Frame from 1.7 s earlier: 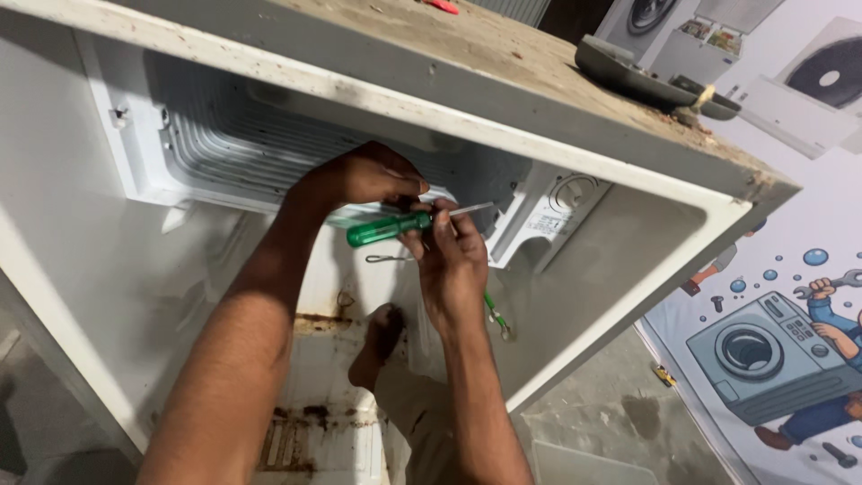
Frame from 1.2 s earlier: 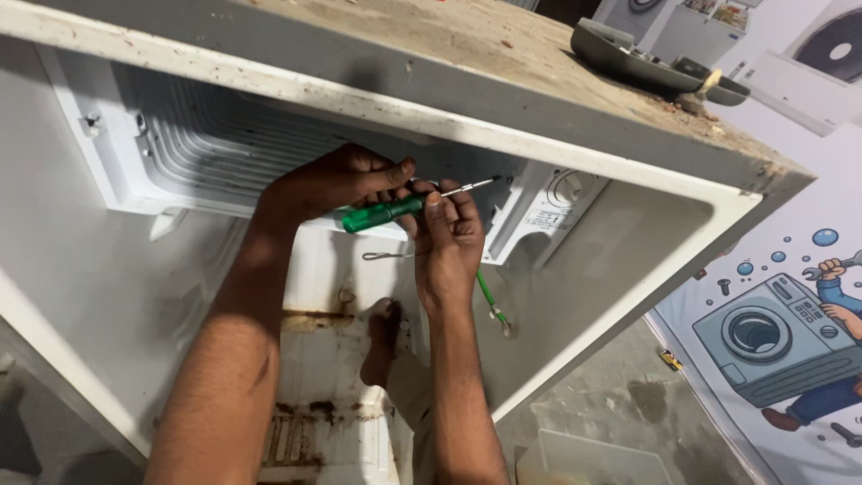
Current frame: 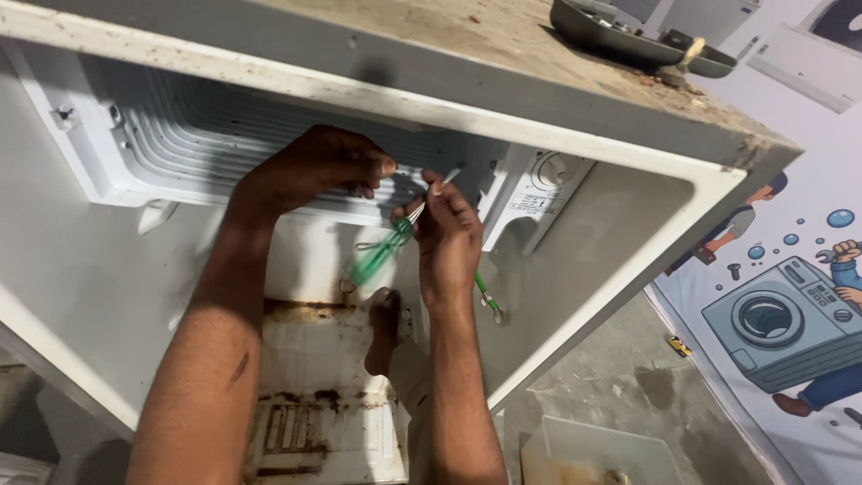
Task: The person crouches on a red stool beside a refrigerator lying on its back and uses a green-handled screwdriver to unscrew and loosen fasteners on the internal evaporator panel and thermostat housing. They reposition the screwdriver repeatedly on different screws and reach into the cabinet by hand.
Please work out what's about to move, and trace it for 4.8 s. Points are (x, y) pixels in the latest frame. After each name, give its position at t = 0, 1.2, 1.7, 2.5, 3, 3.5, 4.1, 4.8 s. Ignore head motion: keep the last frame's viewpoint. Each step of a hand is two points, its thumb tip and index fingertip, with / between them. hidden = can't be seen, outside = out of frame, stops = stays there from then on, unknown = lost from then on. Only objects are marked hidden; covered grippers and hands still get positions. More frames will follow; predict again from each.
green-handled screwdriver: (401, 232) (379, 323) (408, 316) (404, 306) (404, 312) (401, 311) (400, 311) (393, 341)
left hand: (383, 179)/(391, 173) (493, 178)/(499, 164) (490, 174)/(497, 163) (485, 173)/(486, 161) (483, 170)/(485, 156) (483, 175)/(484, 159) (491, 174)/(492, 165) (487, 173)/(493, 159)
right hand: (433, 188)/(419, 176) (374, 324)/(364, 313) (405, 307)/(392, 295) (400, 309)/(387, 297) (399, 309)/(387, 296) (397, 311)/(383, 300) (396, 311)/(382, 301) (393, 313)/(382, 311)

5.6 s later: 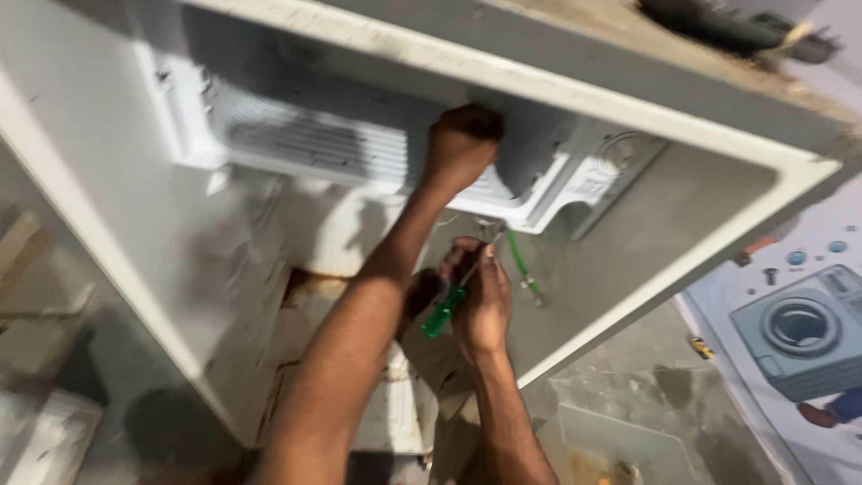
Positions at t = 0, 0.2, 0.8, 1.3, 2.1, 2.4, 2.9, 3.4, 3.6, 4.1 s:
green-handled screwdriver: (454, 298) (447, 240) (453, 149) (466, 151) (462, 147) (468, 132) (435, 134) (449, 133) (451, 131) (440, 128)
left hand: (496, 130)/(498, 132) (436, 131)/(429, 134) (429, 132)/(421, 161) (441, 147)/(446, 155) (445, 154)/(451, 133) (425, 121)/(415, 157) (439, 150)/(448, 133) (425, 159)/(436, 175) (437, 159)/(442, 157) (427, 114)/(408, 142)
right hand: (491, 251)/(458, 248) (487, 203)/(467, 185) (507, 146)/(507, 131) (521, 151)/(528, 123) (478, 151)/(484, 141) (471, 148)/(485, 132) (454, 142)/(465, 130) (447, 139)/(455, 130) (447, 140)/(455, 132) (461, 137)/(467, 133)

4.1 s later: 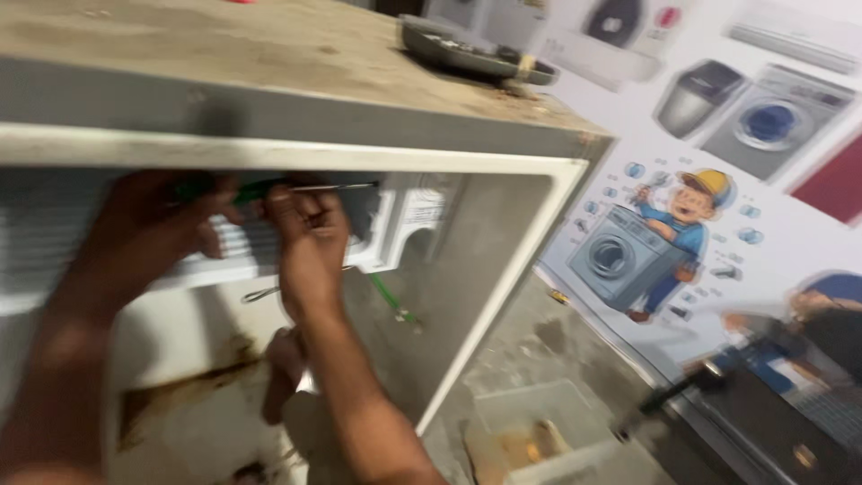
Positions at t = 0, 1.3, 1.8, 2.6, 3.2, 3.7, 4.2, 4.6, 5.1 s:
green-handled screwdriver: (249, 190) (258, 182) (265, 178) (261, 180) (264, 183) (272, 180) (267, 177) (271, 180) (275, 174)
left hand: (226, 180)/(216, 213) (205, 199)/(214, 201) (200, 187)/(214, 181) (201, 187)/(210, 173) (209, 192)/(217, 172) (217, 186)/(226, 170) (227, 183)/(228, 164) (223, 180)/(235, 169) (224, 179)/(235, 178)
right hand: (279, 194)/(285, 187) (275, 187)/(279, 172) (275, 193)/(282, 161) (285, 194)/(294, 167) (287, 202)/(297, 171) (290, 200)/(315, 163) (294, 190)/(322, 157) (295, 180)/(311, 165) (295, 197)/(332, 159)

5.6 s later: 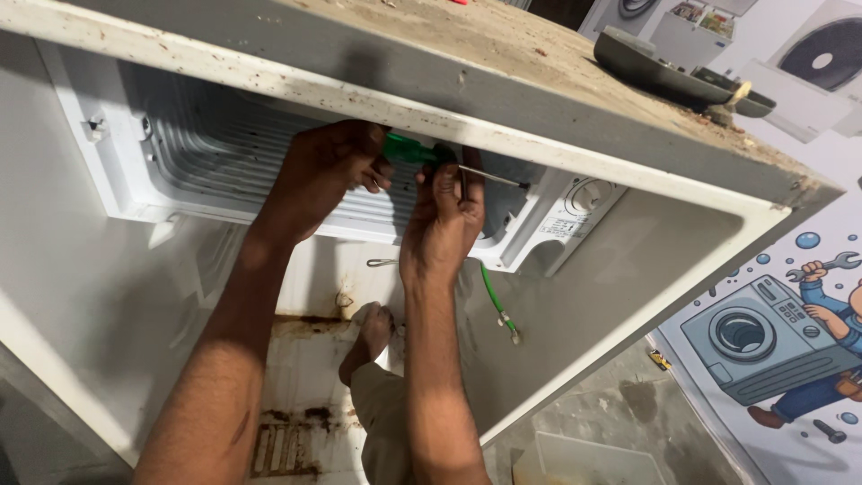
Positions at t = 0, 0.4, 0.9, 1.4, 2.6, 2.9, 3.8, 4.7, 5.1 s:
green-handled screwdriver: (430, 156) (423, 157) (422, 158) (417, 162) (361, 289) (368, 424) (390, 358) (372, 359) (385, 360)
left hand: (384, 150)/(390, 144) (376, 159)/(381, 135) (382, 158)/(380, 135) (381, 157)/(371, 154) (372, 311)/(372, 314) (378, 423)/(381, 423) (407, 358)/(406, 357) (383, 372)/(385, 368) (395, 371)/(393, 372)
right hand: (446, 171)/(462, 146) (439, 170)/(456, 143) (436, 178)/(464, 151) (429, 172)/(459, 144) (540, 206)/(563, 174) (523, 182)/(540, 149) (514, 149)/(531, 124) (522, 168)/(537, 134) (545, 202)/(575, 155)

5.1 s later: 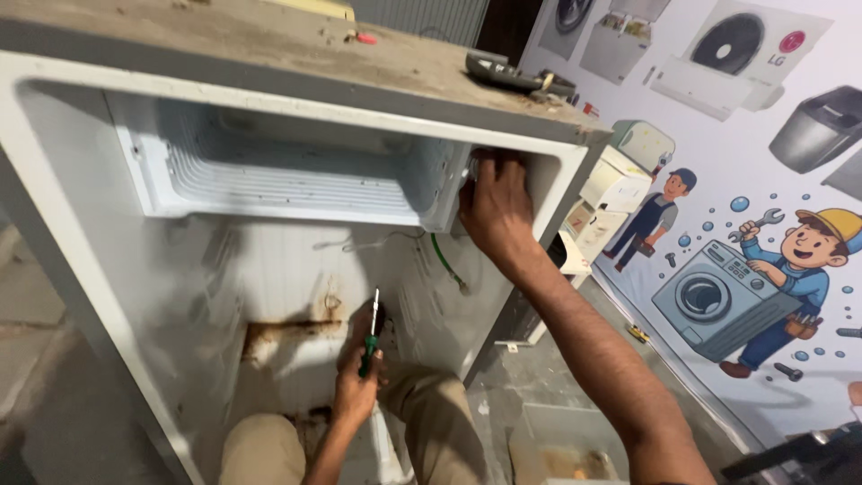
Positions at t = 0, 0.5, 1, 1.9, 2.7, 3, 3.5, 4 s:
green-handled screwdriver: (370, 344) (368, 336) (376, 337) (367, 343) (386, 347) (382, 350) (375, 359) (474, 184)
left hand: (380, 351)/(379, 355) (380, 343)/(379, 342) (387, 340)/(386, 341) (379, 348)/(378, 349) (398, 350)/(396, 355) (393, 354)/(391, 356) (385, 364)/(379, 364) (469, 203)/(443, 195)
right hand: (472, 188)/(485, 149) (478, 177)/(492, 148) (478, 166)/(490, 153) (482, 180)/(489, 177) (489, 175)/(483, 168) (487, 171)/(483, 165) (484, 162)/(479, 158) (476, 167)/(467, 167)

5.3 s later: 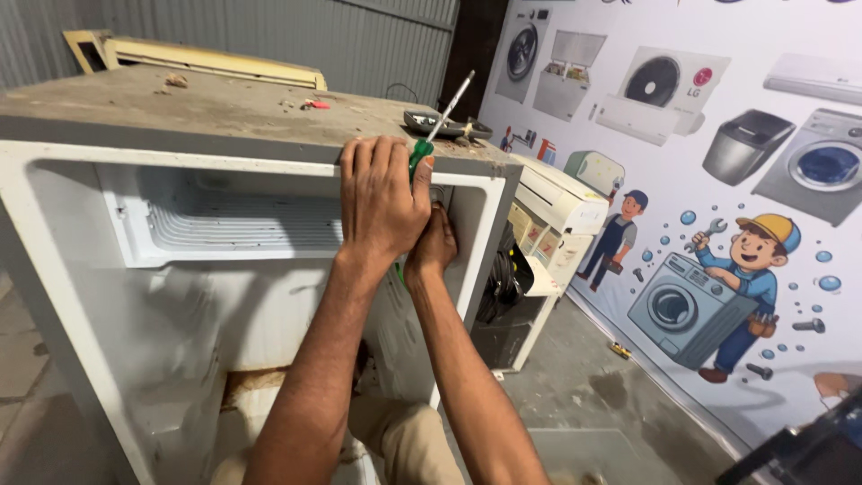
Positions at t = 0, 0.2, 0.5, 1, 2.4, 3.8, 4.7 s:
left hand: (429, 158)/(410, 154) (432, 159)/(413, 159) (434, 156)/(414, 164) (436, 162)/(415, 164) (437, 163)/(418, 172) (429, 168)/(413, 164) (432, 171)/(414, 171)
right hand: (436, 207)/(429, 201) (437, 208)/(433, 201) (432, 207)/(428, 201) (434, 212)/(431, 203) (433, 215)/(430, 209) (420, 204)/(443, 199) (417, 212)/(433, 207)

